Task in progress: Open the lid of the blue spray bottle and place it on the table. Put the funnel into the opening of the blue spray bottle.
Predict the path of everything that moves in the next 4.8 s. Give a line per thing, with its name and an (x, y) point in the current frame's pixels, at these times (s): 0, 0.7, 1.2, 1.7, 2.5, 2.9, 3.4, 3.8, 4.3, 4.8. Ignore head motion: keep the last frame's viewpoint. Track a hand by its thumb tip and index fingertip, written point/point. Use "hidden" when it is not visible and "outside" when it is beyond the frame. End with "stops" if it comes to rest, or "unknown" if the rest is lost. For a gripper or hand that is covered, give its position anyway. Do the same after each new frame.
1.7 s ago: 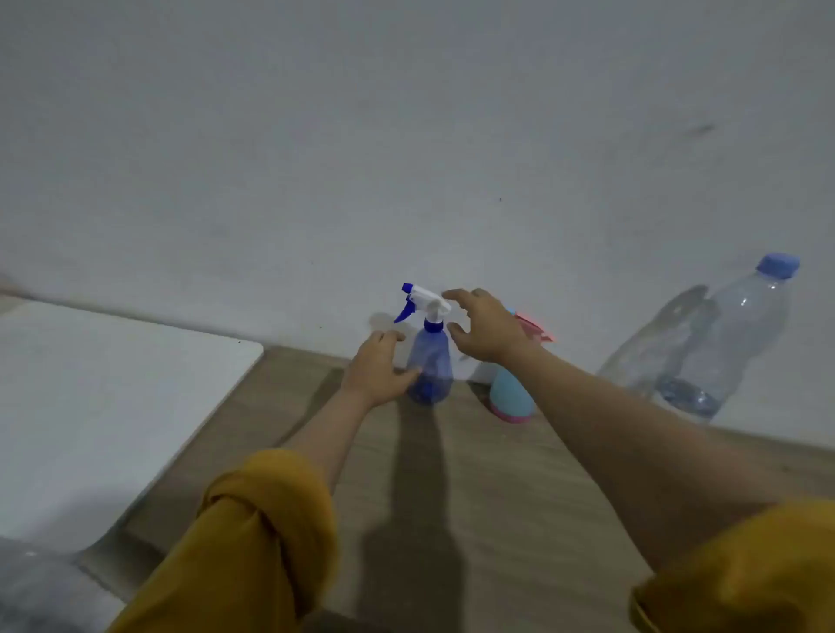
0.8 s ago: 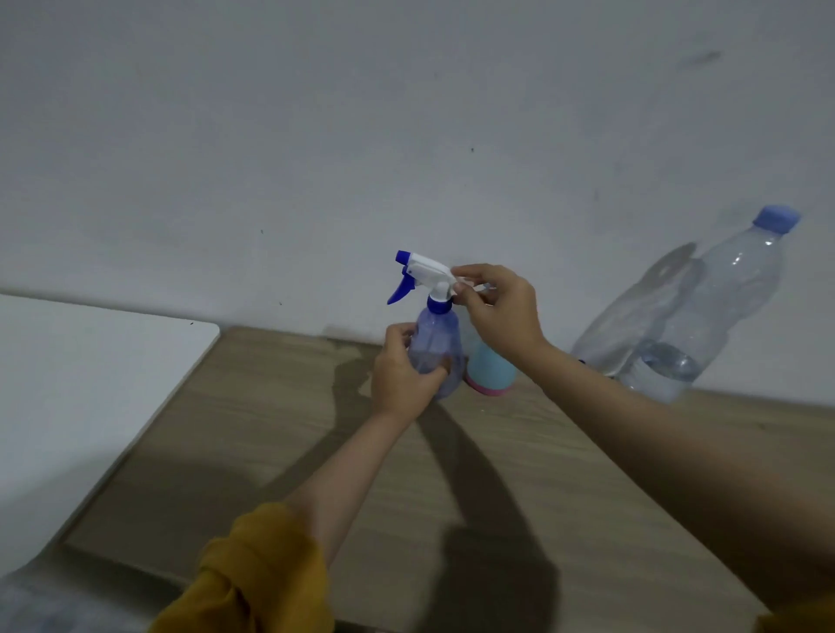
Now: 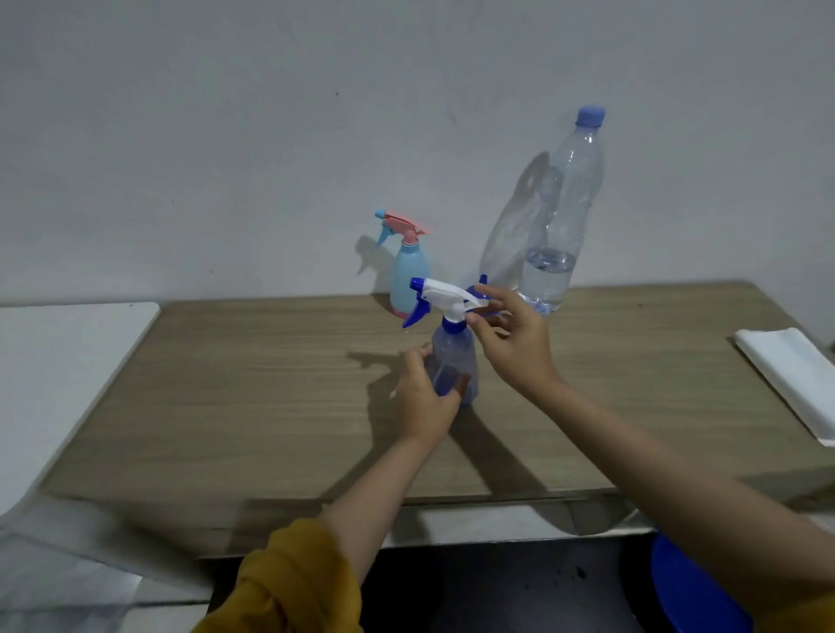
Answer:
white and blue spray nozzle: (446, 299) (444, 304) (447, 307) (453, 310) (451, 305) (442, 235) (513, 101) (503, 300) (498, 350) (498, 349)
left hand: (468, 378)/(435, 354) (462, 381)/(436, 351) (465, 385)/(437, 347) (464, 381)/(437, 351) (448, 376)/(440, 353) (468, 379)/(437, 352) (465, 384)/(434, 356) (470, 387)/(431, 359) (469, 384)/(433, 353) (467, 381)/(430, 345)
right hand: (468, 317)/(474, 293) (438, 329)/(448, 316) (441, 330)/(464, 306) (443, 335)/(454, 314) (439, 334)/(449, 312) (445, 265)/(461, 247) (508, 141)/(535, 129) (510, 326)/(521, 326) (507, 363)/(526, 357) (490, 307)/(457, 275)

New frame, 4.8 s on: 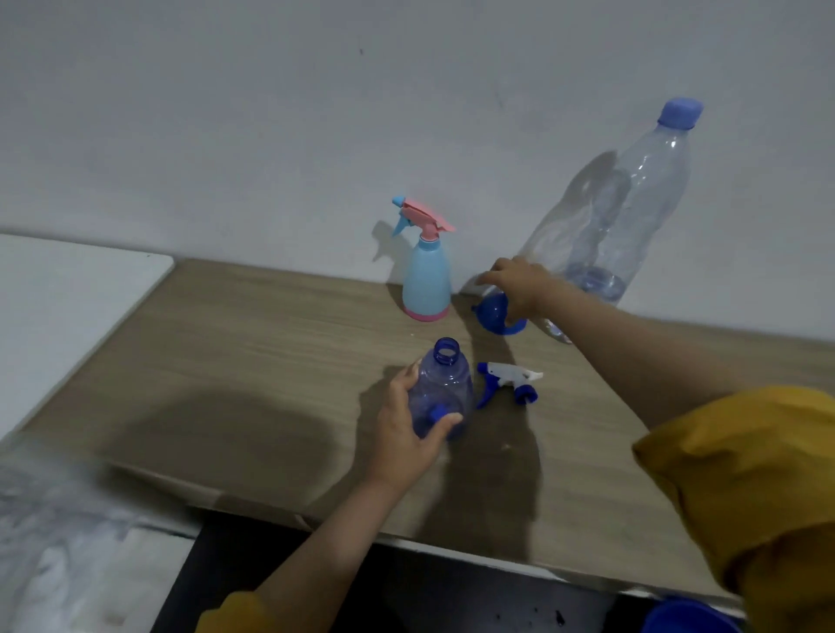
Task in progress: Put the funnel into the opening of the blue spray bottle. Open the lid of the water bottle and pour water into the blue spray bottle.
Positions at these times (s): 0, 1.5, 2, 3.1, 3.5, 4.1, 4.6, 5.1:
blue plastic funnel: (496, 311) (445, 323) (451, 326) stops
large clear water bottle: (624, 226) (624, 226) (624, 226) (680, 245) (795, 299) (786, 420) (772, 425) (770, 422)
light blue bottle cap: (680, 114) (680, 114) (680, 114) (717, 127) outside outside outside outside
left hand: (457, 416)/(421, 367) (458, 419)/(424, 378) (461, 417)/(398, 362) (698, 231)/(627, 182) (790, 283)/(716, 207) (783, 397)/(721, 301) (775, 397)/(710, 298) (779, 393)/(704, 296)
right hand: (511, 324)/(481, 280) (452, 359)/(484, 312) (469, 379)/(503, 300) (697, 131)/(700, 113) (829, 136)/(828, 113) (807, 249)/(813, 233) outside/(831, 242) (829, 255)/(827, 238)

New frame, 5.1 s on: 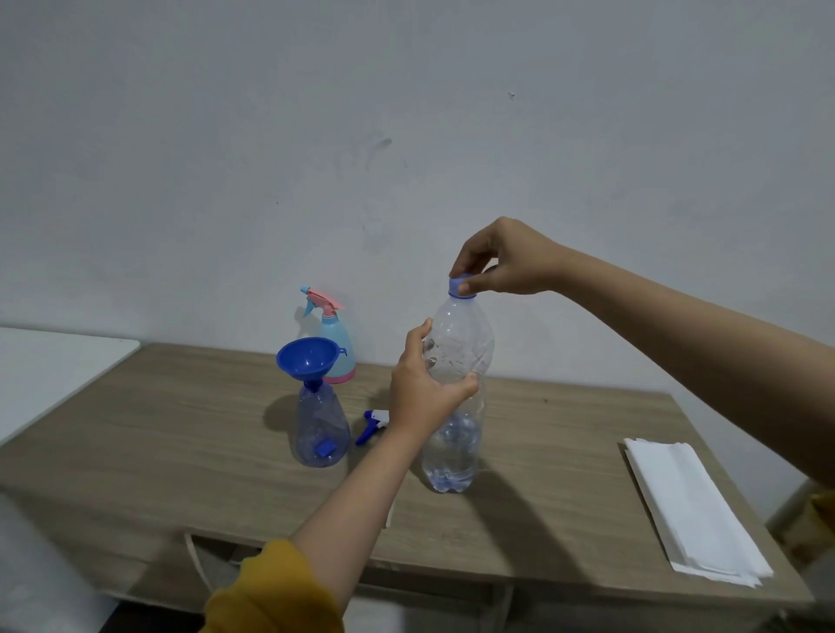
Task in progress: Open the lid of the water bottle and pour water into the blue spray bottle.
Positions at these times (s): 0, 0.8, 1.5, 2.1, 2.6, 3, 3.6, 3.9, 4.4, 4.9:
translucent blue spray bottle: (320, 426) (320, 426) (320, 426) (327, 436) (337, 436) stops
blue plastic funnel: (308, 359) (308, 359) (308, 359) (316, 356) (323, 362) (327, 360) stops
large clear water bottle: (457, 386) (457, 386) (458, 379) (424, 377) (372, 386) (391, 430) (412, 425) (417, 427) (419, 420) (429, 419)
light blue bottle cap: (462, 286) (490, 256) (525, 477) (522, 488) stops
left hand: (479, 377)/(433, 322) (475, 380)/(433, 324) (473, 379)/(431, 322) (349, 353)/(293, 315) (324, 362)/(275, 334) (319, 366)/(296, 342) stops
right hand: (462, 290)/(457, 282) (488, 270)/(477, 245) (512, 477)/(526, 459) (393, 360)/(446, 285) (351, 359)/(362, 279) (344, 389)/(322, 316) (342, 386)/(316, 325) (339, 390)/(314, 332) stops

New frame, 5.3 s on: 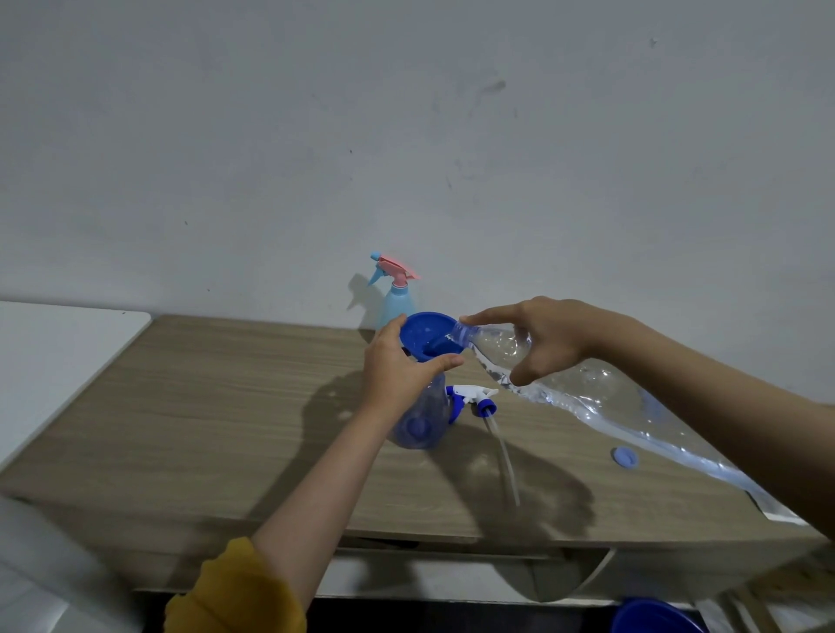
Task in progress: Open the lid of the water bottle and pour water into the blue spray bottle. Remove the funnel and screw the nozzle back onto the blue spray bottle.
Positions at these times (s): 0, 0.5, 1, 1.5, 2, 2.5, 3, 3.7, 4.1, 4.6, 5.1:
translucent blue spray bottle: (421, 415) (422, 414) (431, 410) (436, 409) (429, 409) (424, 401) (381, 414) stops
white and blue spray nozzle: (471, 395) (471, 395) (471, 395) (471, 395) (471, 395) (471, 395) (471, 395) (471, 395) (463, 393) (455, 392) (456, 256)
blue plastic funnel: (432, 335) (433, 335) (433, 336) (430, 336) (430, 334) (449, 311) (463, 415) (441, 467) stops
large clear water bottle: (618, 407) (589, 398) (574, 344) (579, 347) (577, 337) stops
left hand: (462, 354)/(409, 315) (462, 356)/(421, 319) (462, 350)/(424, 323) (464, 354)/(403, 307) (457, 376)/(411, 341) (443, 383)/(421, 367) (403, 397)/(382, 382) (401, 408)/(379, 380) stops
right hand: (504, 374)/(455, 314) (506, 353)/(468, 274) (555, 311)/(596, 225) (568, 323)/(638, 264) (427, 356)/(418, 282) (437, 336)/(418, 276) (440, 432)/(468, 395) (441, 460)/(472, 415) (463, 397)/(468, 367) (448, 397)/(461, 398) (452, 267)/(463, 250)

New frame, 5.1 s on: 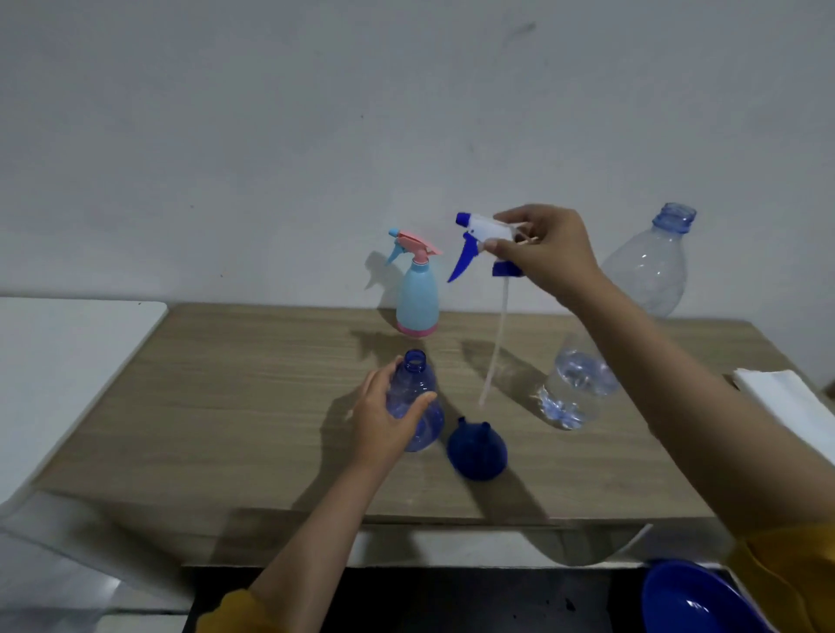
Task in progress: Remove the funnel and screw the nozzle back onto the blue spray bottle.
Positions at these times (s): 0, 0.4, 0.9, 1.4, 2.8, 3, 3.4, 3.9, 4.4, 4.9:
white and blue spray nozzle: (489, 232) (455, 178) (404, 318) (401, 327) (420, 326) (429, 329) stops
right hand: (484, 243)/(495, 224) (460, 194)/(469, 164) (408, 330)/(412, 308) (402, 343)/(409, 315) (403, 374)/(421, 351) (406, 368)/(420, 350) (399, 365)/(419, 347) (401, 368)/(424, 353) (403, 369)/(422, 349) (411, 366)/(426, 355)

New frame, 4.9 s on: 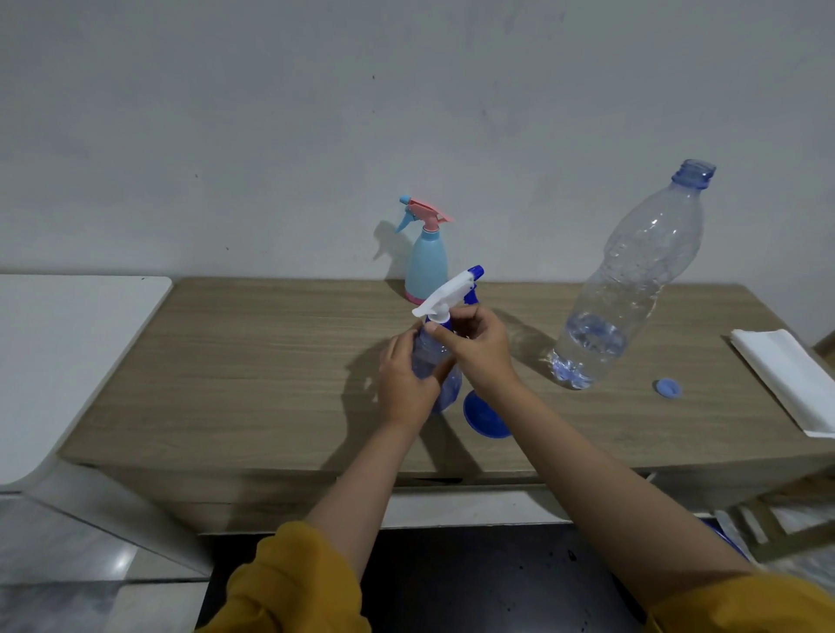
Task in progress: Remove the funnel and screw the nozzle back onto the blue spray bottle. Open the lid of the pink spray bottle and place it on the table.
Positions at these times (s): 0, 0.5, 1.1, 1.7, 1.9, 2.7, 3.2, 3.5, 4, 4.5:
translucent blue spray bottle: (434, 365) (434, 370) (424, 380) (455, 479) (434, 484) (450, 462) (372, 384) (347, 321) (339, 264) (343, 258)
white and blue spray nozzle: (446, 295) (445, 294) (433, 295) (371, 386) (352, 389) (379, 366) (350, 270) (324, 226) (317, 201) (324, 199)
left hand: (455, 355)/(425, 332) (437, 365)/(427, 328) (416, 397)/(401, 359) (304, 430)/(239, 405) (300, 433)/(233, 406) (325, 434)/(261, 395) (379, 390)/(341, 346) (362, 332)/(332, 290) (349, 278)/(328, 250) (361, 270)/(318, 242)
right hand: (431, 329)/(445, 318) (426, 332)/(432, 319) (410, 317)/(422, 303) (387, 418)/(365, 394) (364, 425)/(344, 402) (394, 396)/(376, 369) (333, 281)/(367, 250) (335, 236)/(339, 224) (334, 210)/(334, 200) (355, 208)/(352, 191)

